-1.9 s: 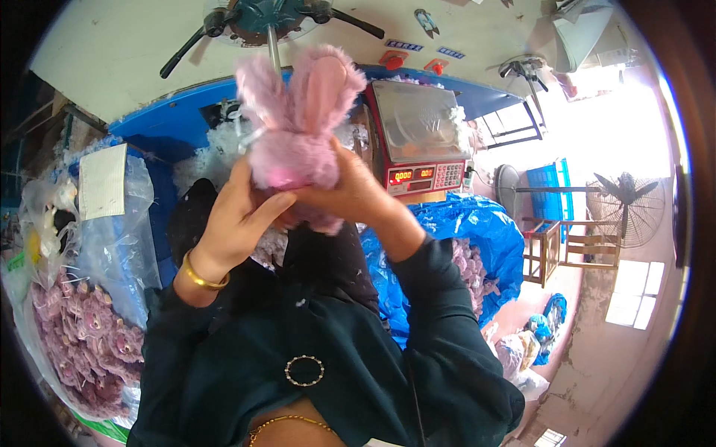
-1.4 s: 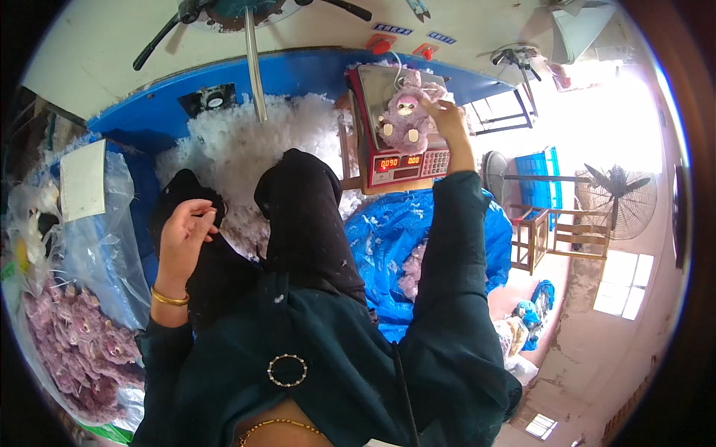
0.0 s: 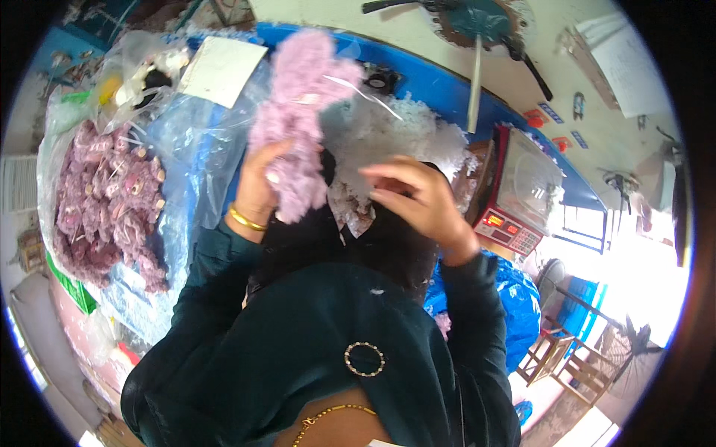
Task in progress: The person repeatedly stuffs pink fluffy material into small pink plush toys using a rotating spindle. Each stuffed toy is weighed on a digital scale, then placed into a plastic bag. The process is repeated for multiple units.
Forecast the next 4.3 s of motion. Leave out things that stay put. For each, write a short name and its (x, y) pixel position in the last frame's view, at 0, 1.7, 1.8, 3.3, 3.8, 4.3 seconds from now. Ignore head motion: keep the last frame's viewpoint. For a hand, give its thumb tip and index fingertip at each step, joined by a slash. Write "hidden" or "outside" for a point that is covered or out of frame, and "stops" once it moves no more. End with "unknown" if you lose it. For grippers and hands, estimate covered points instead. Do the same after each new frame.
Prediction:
pink plush bunny toy: (291, 132) (444, 106) (446, 104) (443, 150) (420, 151) (460, 79)
left hand: (290, 151)/(303, 136) (436, 89)/(437, 88) (438, 86)/(440, 89) (439, 129)/(444, 118) (433, 127)/(449, 141) (458, 138)/(447, 122)
right hand: (376, 197)/(368, 174) (463, 93)/(477, 89) (465, 85)/(480, 85) (476, 128)/(464, 121) (431, 178)/(441, 174) (459, 50)/(470, 56)

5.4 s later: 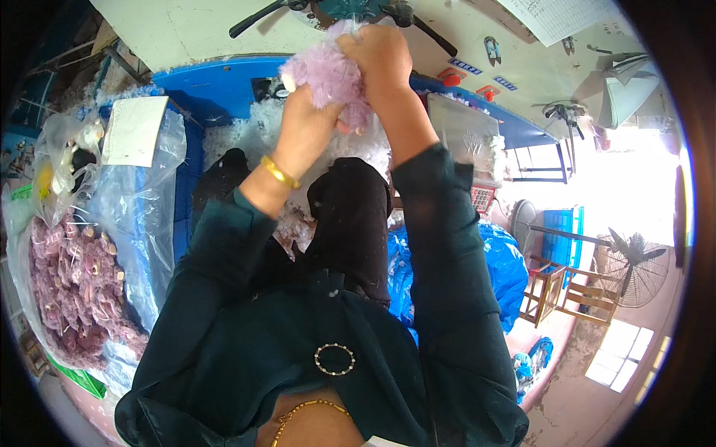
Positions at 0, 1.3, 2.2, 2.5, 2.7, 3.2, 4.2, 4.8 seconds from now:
pink plush bunny toy: (332, 78) (335, 113) (367, 110) (357, 116) (344, 108) (346, 104) (460, 146) (464, 146)
left hand: (347, 111)/(353, 95) (353, 135)/(355, 107) (354, 102)/(371, 103) (371, 143)/(360, 108) (356, 129)/(347, 95) (351, 128)/(335, 98) (153, 192)/(138, 183) (112, 256)/(108, 261)
right hand: (341, 47)/(356, 54) (346, 71)/(359, 82) (374, 103)/(375, 83) (359, 163)/(366, 95) (342, 147)/(361, 87) (334, 140)/(368, 83) (464, 133)/(475, 137) (488, 126)/(491, 139)

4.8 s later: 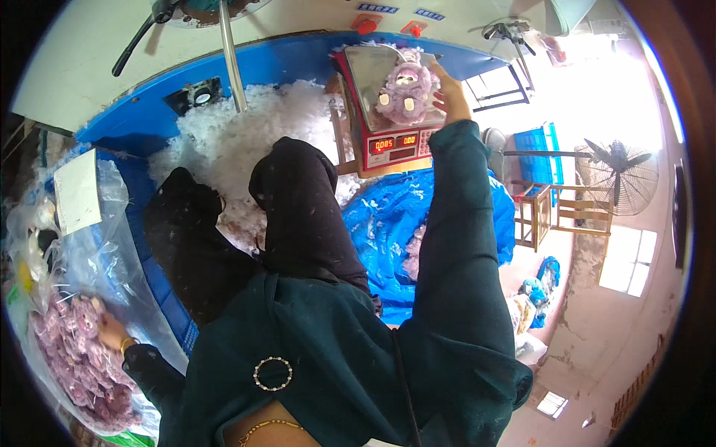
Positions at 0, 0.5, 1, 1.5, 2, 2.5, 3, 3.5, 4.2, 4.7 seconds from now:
pink plush bunny toy: (407, 92) (460, 158) hidden hidden hidden hidden hidden hidden hidden hidden
pink plush bunny toy: hidden (85, 262) (229, 173) (238, 199) (241, 204) (247, 111) (239, 91) (252, 93) (256, 99) (260, 147)
left hand: (105, 311)/(104, 317) (99, 283)/(93, 274) (217, 231)/(204, 224) (227, 204)/(231, 182) (246, 232)/(238, 190) (245, 120)/(238, 94) (213, 56)/(234, 56) (253, 124)/(239, 94) (267, 127)/(237, 116) (222, 133)/(240, 115)
right hand: (427, 64)/(435, 76) (454, 177)/(459, 158) (235, 143)/(229, 126) (239, 200)/(234, 157) (264, 225)/(236, 176) (266, 116)/(272, 95) (238, 16)/(250, 6) (242, 86)/(256, 78) (253, 24)/(257, 33) (264, 122)/(241, 131)

